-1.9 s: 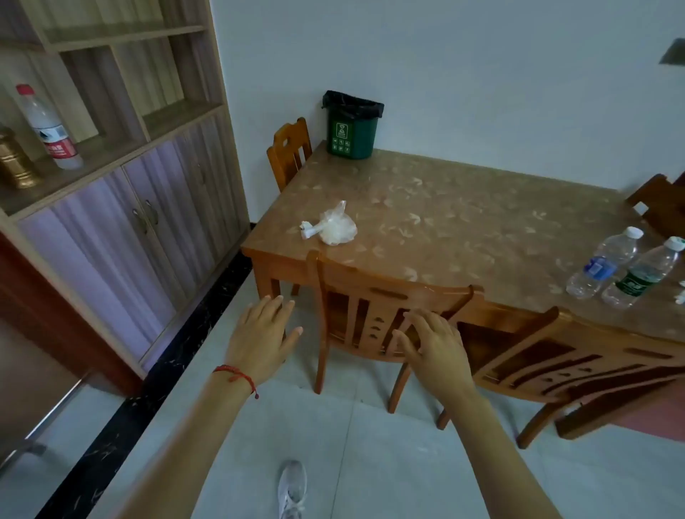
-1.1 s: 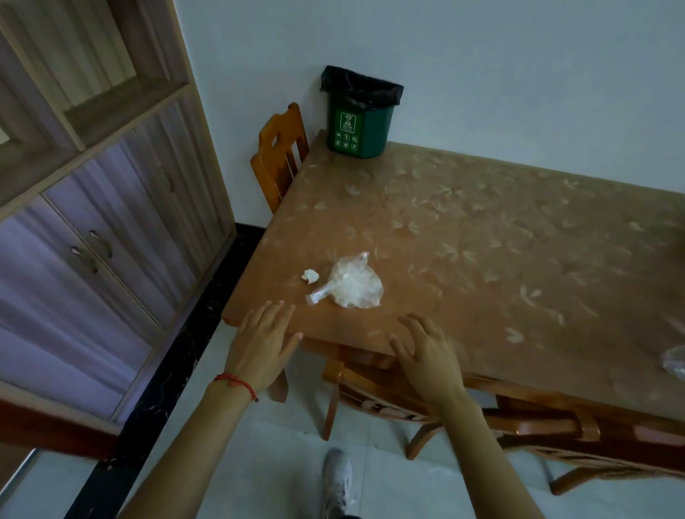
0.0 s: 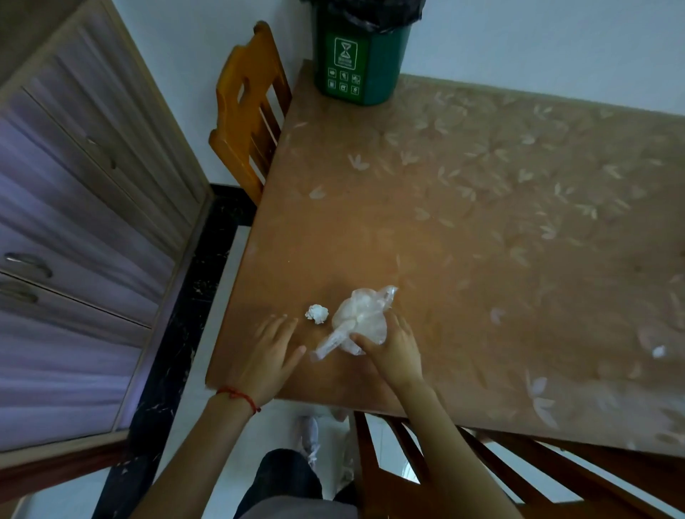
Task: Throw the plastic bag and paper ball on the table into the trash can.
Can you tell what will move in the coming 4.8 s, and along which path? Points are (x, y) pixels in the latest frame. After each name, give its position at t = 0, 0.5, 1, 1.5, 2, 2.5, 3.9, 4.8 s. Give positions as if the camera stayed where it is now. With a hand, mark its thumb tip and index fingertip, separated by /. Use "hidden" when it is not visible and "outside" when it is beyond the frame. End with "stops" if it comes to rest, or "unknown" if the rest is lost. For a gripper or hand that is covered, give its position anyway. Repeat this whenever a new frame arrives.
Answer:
knotted translucent plastic bag: (361, 318) (353, 314) (360, 313) (388, 318) (402, 322) (392, 323) outside outside
crumpled white paper ball: (317, 314) (317, 314) (317, 314) (317, 314) (316, 302) (314, 312) outside outside
left hand: (306, 341)/(295, 314) (293, 342)/(284, 316) (301, 339)/(293, 312) (311, 323)/(301, 298) (318, 312)/(317, 291) (318, 313)/(317, 302) outside outside
right hand: (350, 331)/(377, 308) (359, 324)/(370, 314) (374, 321)/(376, 327) (396, 324)/(395, 331) (409, 326)/(405, 330) (398, 326)/(395, 331) outside outside

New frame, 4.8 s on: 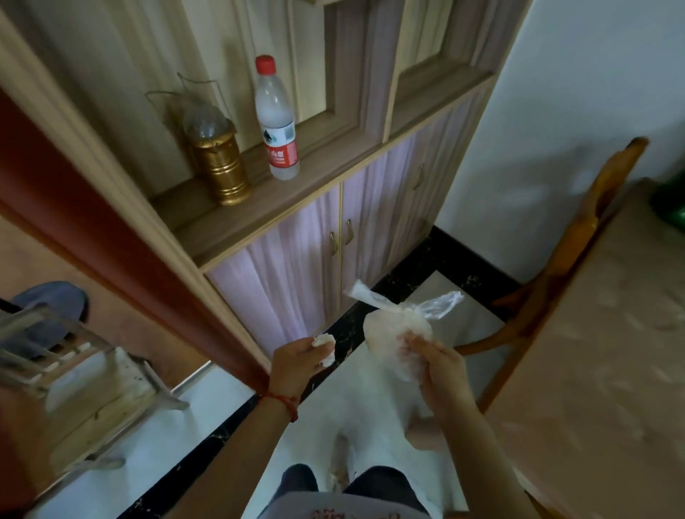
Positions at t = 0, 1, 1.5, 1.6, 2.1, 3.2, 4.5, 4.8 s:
knotted translucent plastic bag: (397, 333) (499, 260) (550, 204) (557, 195) (575, 159) outside outside outside
crumpled white paper ball: (324, 347) (448, 211) (508, 167) (515, 158) (546, 119) (661, 132) outside outside
left hand: (329, 342)/(333, 342) (452, 218)/(453, 215) (509, 173)/(513, 170) (518, 164)/(522, 161) (547, 127)/(550, 123) (669, 133)/(670, 137) outside outside
right hand: (406, 337)/(401, 337) (510, 243)/(505, 242) (570, 181)/(561, 184) (578, 170)/(570, 173) (593, 132)/(586, 133) outside outside outside

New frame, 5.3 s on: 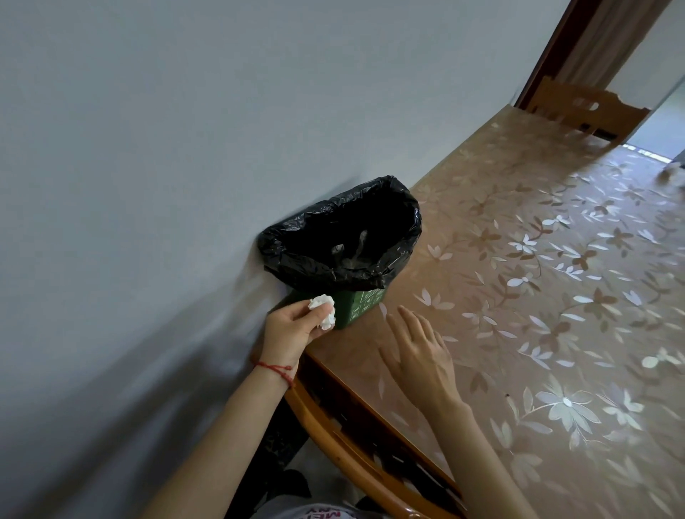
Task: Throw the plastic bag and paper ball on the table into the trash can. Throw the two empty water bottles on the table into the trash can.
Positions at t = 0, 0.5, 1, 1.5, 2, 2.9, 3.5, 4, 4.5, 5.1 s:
crumpled white paper ball: (323, 310) (341, 217) hidden hidden hidden hidden hidden hidden hidden hidden
left hand: (331, 303)/(334, 300) (350, 213)/(353, 219) (339, 254)/(335, 241) (344, 355)/(335, 320) (391, 376)/(384, 342) outside outside outside outside outside
right hand: (381, 341)/(392, 322) (376, 348)/(387, 333) (381, 350)/(390, 333) (403, 382)/(417, 360) (476, 448)/(500, 433) outside outside unknown

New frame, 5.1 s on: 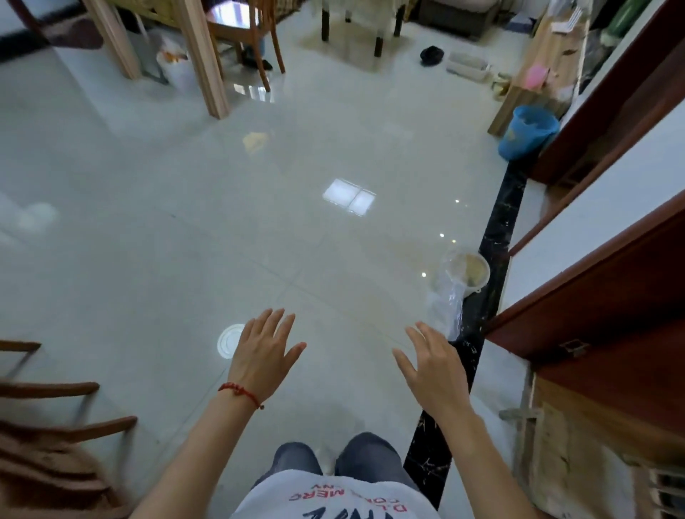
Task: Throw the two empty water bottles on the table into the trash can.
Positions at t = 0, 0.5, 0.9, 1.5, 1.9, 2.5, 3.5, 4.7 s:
left hand: (302, 327)/(285, 335) (241, 253)/(233, 279) (185, 235)/(176, 266) (43, 172)/(46, 207) (7, 134)/(13, 169) outside outside outside
right hand: (397, 340)/(408, 341) (309, 217)/(318, 221) (247, 192)/(253, 194) (118, 140)/(131, 141) (75, 109)/(90, 113) (9, 69)/(24, 76) outside outside

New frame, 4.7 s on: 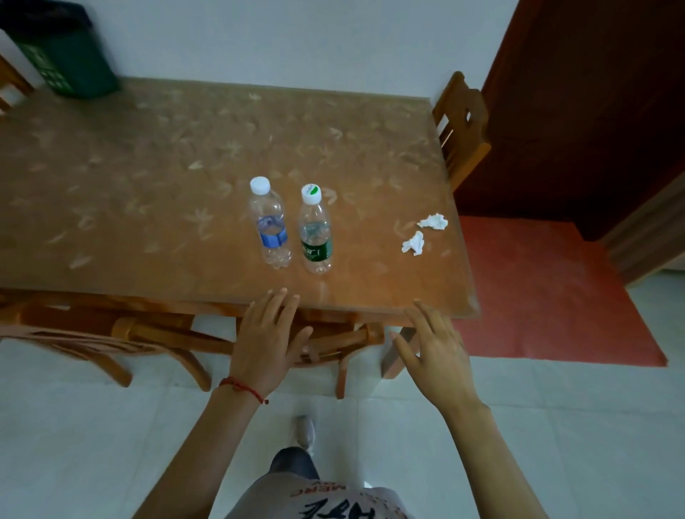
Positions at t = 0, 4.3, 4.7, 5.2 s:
empty water bottle with blue label: (271, 227) outside outside outside
empty water bottle with green label: (315, 234) (44, 477) outside outside
left hand: (311, 316)/(291, 313) outside outside outside
right hand: (395, 330)/(403, 309) outside outside outside

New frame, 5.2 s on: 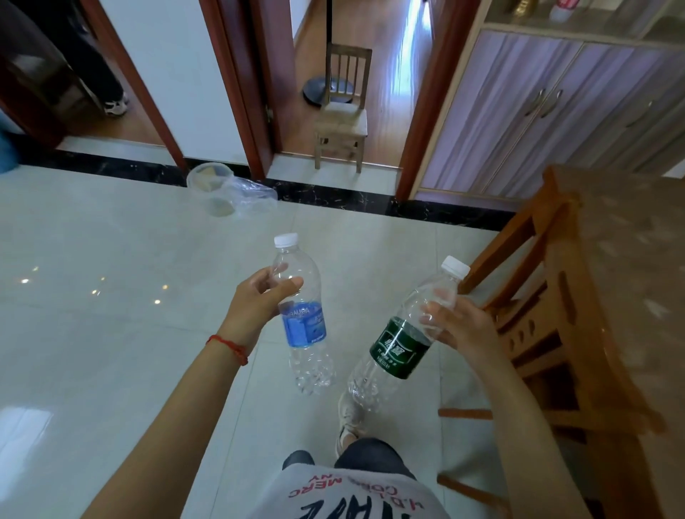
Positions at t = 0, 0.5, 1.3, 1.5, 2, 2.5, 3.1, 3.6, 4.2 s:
empty water bottle with blue label: (302, 318) (336, 196) (367, 75) (386, 51) (418, 37) (457, 29) (503, 44) (576, 57) (669, 58)
empty water bottle with green label: (406, 338) (414, 216) (417, 90) (432, 71) (458, 45) (482, 55) (512, 65) (602, 71) outside
left hand: (298, 277)/(292, 265) (332, 160)/(327, 156) (370, 51)/(368, 57) (390, 25)/(384, 37) (429, 17)/(423, 22) (474, 16)/(474, 22) (523, 38)/(526, 37) (595, 52)/(604, 46) outside
right hand: (425, 301)/(428, 291) (431, 187)/(434, 182) (430, 72)/(435, 73) (445, 57)/(447, 50) (470, 28)/(472, 35) (503, 44)/(505, 50) (535, 57)/(536, 69) (634, 60)/(631, 75) outside

